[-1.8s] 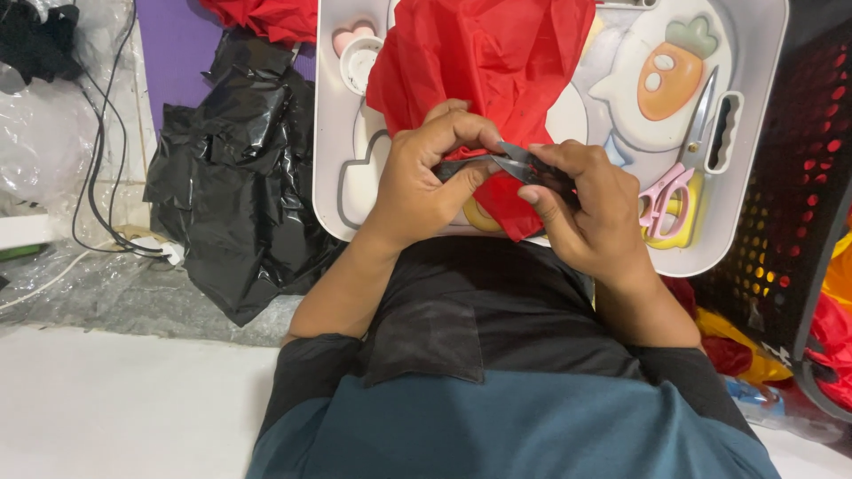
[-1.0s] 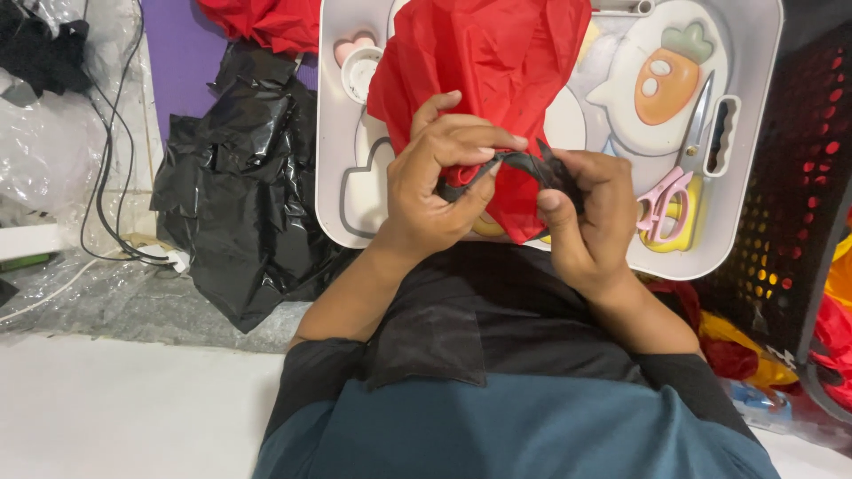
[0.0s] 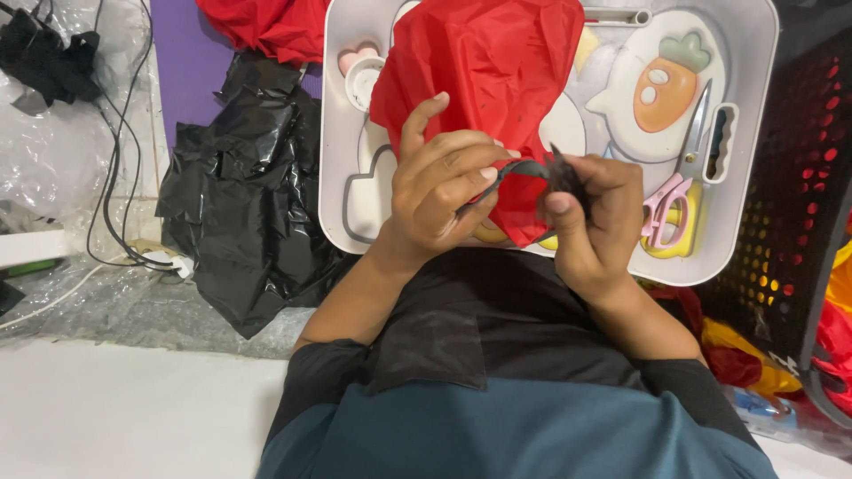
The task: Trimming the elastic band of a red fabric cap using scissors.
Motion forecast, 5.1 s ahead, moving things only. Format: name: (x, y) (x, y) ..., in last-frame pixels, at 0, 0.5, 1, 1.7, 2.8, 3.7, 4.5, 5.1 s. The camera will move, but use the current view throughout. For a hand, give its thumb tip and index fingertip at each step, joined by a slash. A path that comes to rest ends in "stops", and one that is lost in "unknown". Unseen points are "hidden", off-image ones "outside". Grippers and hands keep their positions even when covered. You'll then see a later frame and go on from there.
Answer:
red fabric cap with dark elastic band: (477, 93) (477, 94) (470, 90) (478, 96) (475, 96) (471, 103) (470, 104) (466, 109)
small black thread snips: (567, 184) (567, 149) (584, 149) (593, 127) (543, 176) (545, 177) (550, 175) (544, 183)
left hand: (507, 187)/(497, 179) (532, 200)/(520, 186) (523, 172)/(519, 184) (535, 178)/(537, 177) (516, 167)/(505, 178) (514, 168)/(504, 176) (512, 170)/(499, 179) (506, 175)/(496, 184)
right hand: (567, 198)/(573, 165) (548, 157)/(569, 120) (550, 150)/(571, 135) (549, 136)/(583, 133) (525, 186)/(543, 138) (532, 187)/(538, 147) (544, 190)/(545, 149) (529, 196)/(535, 152)

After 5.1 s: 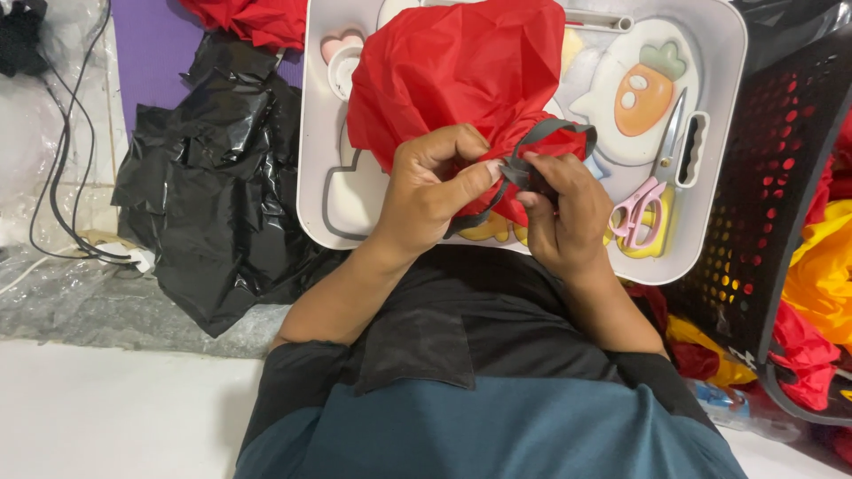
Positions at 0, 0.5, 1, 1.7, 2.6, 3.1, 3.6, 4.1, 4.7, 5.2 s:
small black thread snips: (535, 180) (557, 181) (534, 179) (545, 175) (535, 179) (542, 182) (535, 175) (563, 175) (553, 177) (536, 175)
left hand: (499, 170)/(488, 179) (498, 168)/(487, 178) (500, 166)/(489, 176) (499, 161)/(490, 173) (492, 164)/(488, 172) (493, 166)/(489, 173) (494, 167)/(493, 177) (490, 163)/(494, 187) (499, 150)/(503, 147) (497, 153)/(489, 138)
right hand: (520, 192)/(527, 149) (555, 199)/(558, 154) (516, 190)/(527, 149) (537, 188)/(536, 149) (526, 191)/(524, 155) (529, 190)/(524, 155) (523, 186)/(527, 148) (514, 188)/(539, 134) (515, 176)/(537, 185) (528, 193)/(522, 162)

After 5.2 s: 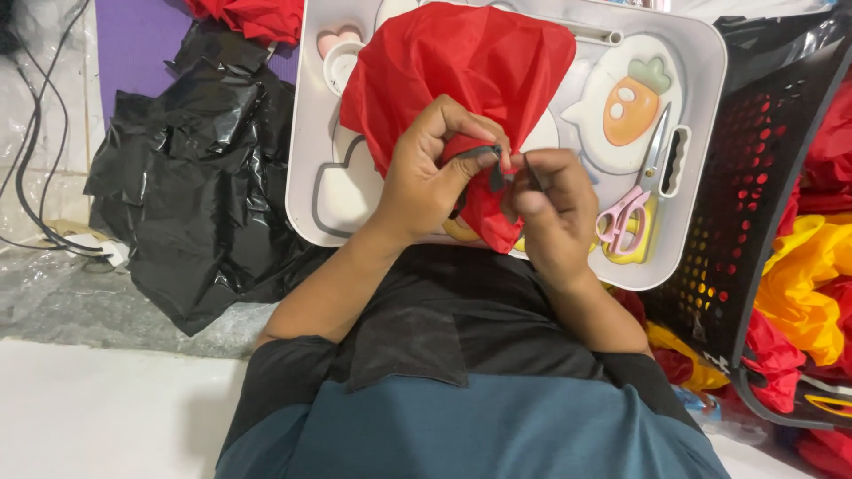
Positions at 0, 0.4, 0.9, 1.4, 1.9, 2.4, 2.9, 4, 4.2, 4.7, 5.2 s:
red fabric cap with dark elastic band: (461, 98) (469, 103) (472, 104) (473, 105) (473, 106) (474, 109) (473, 109) (471, 112) stops
small black thread snips: (537, 178) (529, 176) (523, 180) (526, 179) (521, 186) (524, 187) (528, 187) (518, 196) (530, 191) (519, 197) (532, 198)
left hand: (502, 153)/(495, 138) (501, 167)/(496, 146) (499, 170)/(494, 147) (500, 177)/(496, 154) (496, 182)/(493, 159) (497, 183)/(494, 158) (501, 191)/(499, 166) stops
right hand: (528, 195)/(522, 165) (524, 192)/(524, 151) (512, 199)/(518, 154) (514, 196)/(521, 158) (526, 197)/(516, 162) (519, 203)/(519, 160) (527, 194)/(523, 167) (512, 206)/(512, 174) stops

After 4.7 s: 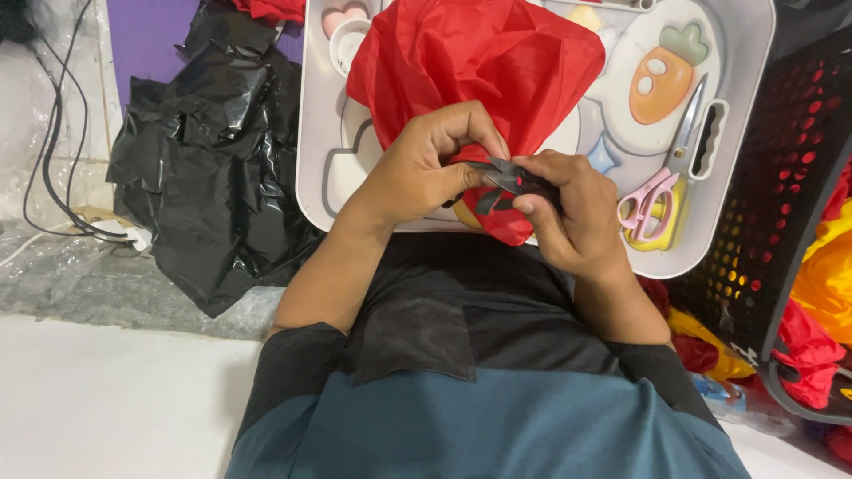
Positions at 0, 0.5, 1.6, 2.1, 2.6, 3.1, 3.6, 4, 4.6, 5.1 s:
red fabric cap with dark elastic band: (475, 93) (473, 92) (471, 92) (471, 92) (473, 92) (481, 88) (491, 92) (493, 87) (481, 77) (480, 67)
small black thread snips: (530, 182) (544, 183) (539, 181) (546, 180) (558, 169) (582, 170) (593, 153) (611, 147) (592, 154) (633, 118)
left hand: (505, 181)/(506, 152) (506, 180)/(506, 156) (507, 180)/(505, 155) (505, 180)/(504, 153) (503, 168)/(508, 142) (509, 158)/(515, 142) (502, 154)/(514, 148) (543, 166)/(549, 120) (527, 131)/(530, 129) (515, 130)/(512, 128)
right hand: (521, 196)/(522, 156) (524, 192)/(524, 161) (520, 191)/(527, 159) (532, 187)/(530, 158) (553, 182)/(542, 150) (525, 177)/(554, 138) (553, 148)/(552, 150) (570, 145)/(569, 139) (552, 134)/(551, 115) (602, 116)/(592, 128)

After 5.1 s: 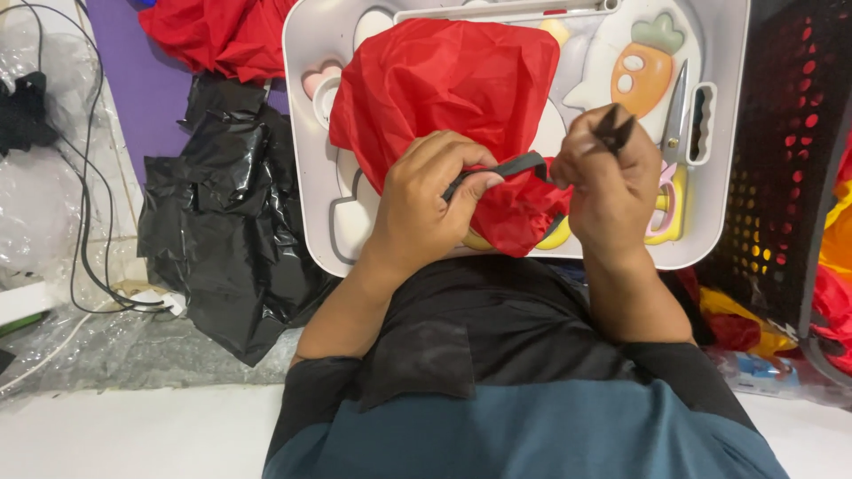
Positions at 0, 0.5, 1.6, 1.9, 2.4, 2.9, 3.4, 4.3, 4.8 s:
red fabric cap with dark elastic band: (453, 120) (462, 117) (463, 133) (454, 133) (432, 130) stops
small black thread snips: (612, 136) (615, 175) (579, 170) (550, 187) (526, 193) (519, 203) stops
left hand: (497, 172)/(494, 169) (524, 175)/(529, 149) (507, 180)/(510, 165) (492, 184)/(494, 173) (459, 182)/(467, 182) (455, 184)/(462, 189) (458, 180)/(461, 187) (470, 184)/(469, 189) (469, 184)/(472, 193)
right hand: (581, 138)/(574, 150) (562, 160)/(563, 151) (577, 182)/(565, 142) (533, 198)/(526, 164) (510, 204)/(506, 174) (505, 210)/(503, 179) (510, 200)/(510, 174) stops

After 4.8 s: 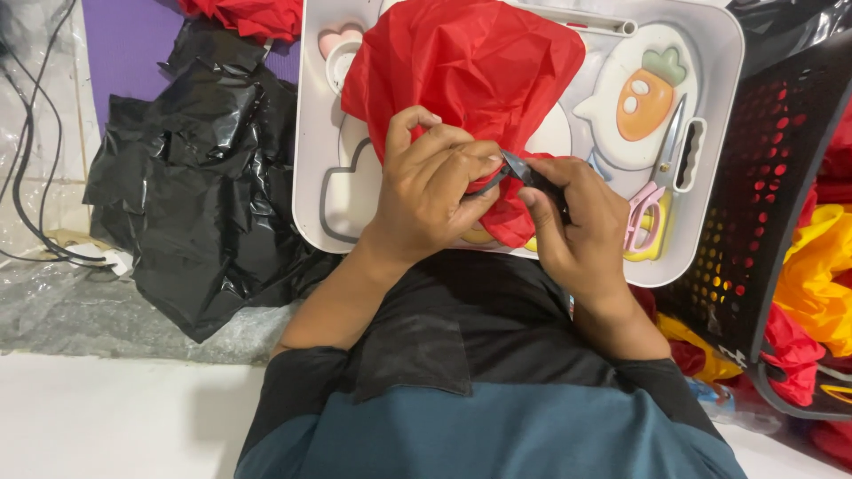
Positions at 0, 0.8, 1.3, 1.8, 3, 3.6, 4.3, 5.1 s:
small black thread snips: (538, 182) (565, 184) (596, 186) (581, 191) (583, 176) (565, 174) (549, 189) (561, 179)
left hand: (493, 159)/(494, 168) (509, 182)/(507, 180) (474, 152)/(478, 160) (481, 160)/(494, 159) (508, 179)/(511, 165) stops
right hand: (526, 184)/(529, 162) (520, 173)/(522, 168) (555, 165)/(561, 161) (551, 169)/(541, 160) (549, 175)/(540, 171) (559, 181)/(565, 151) (533, 193)/(538, 164) (549, 186)/(549, 155)

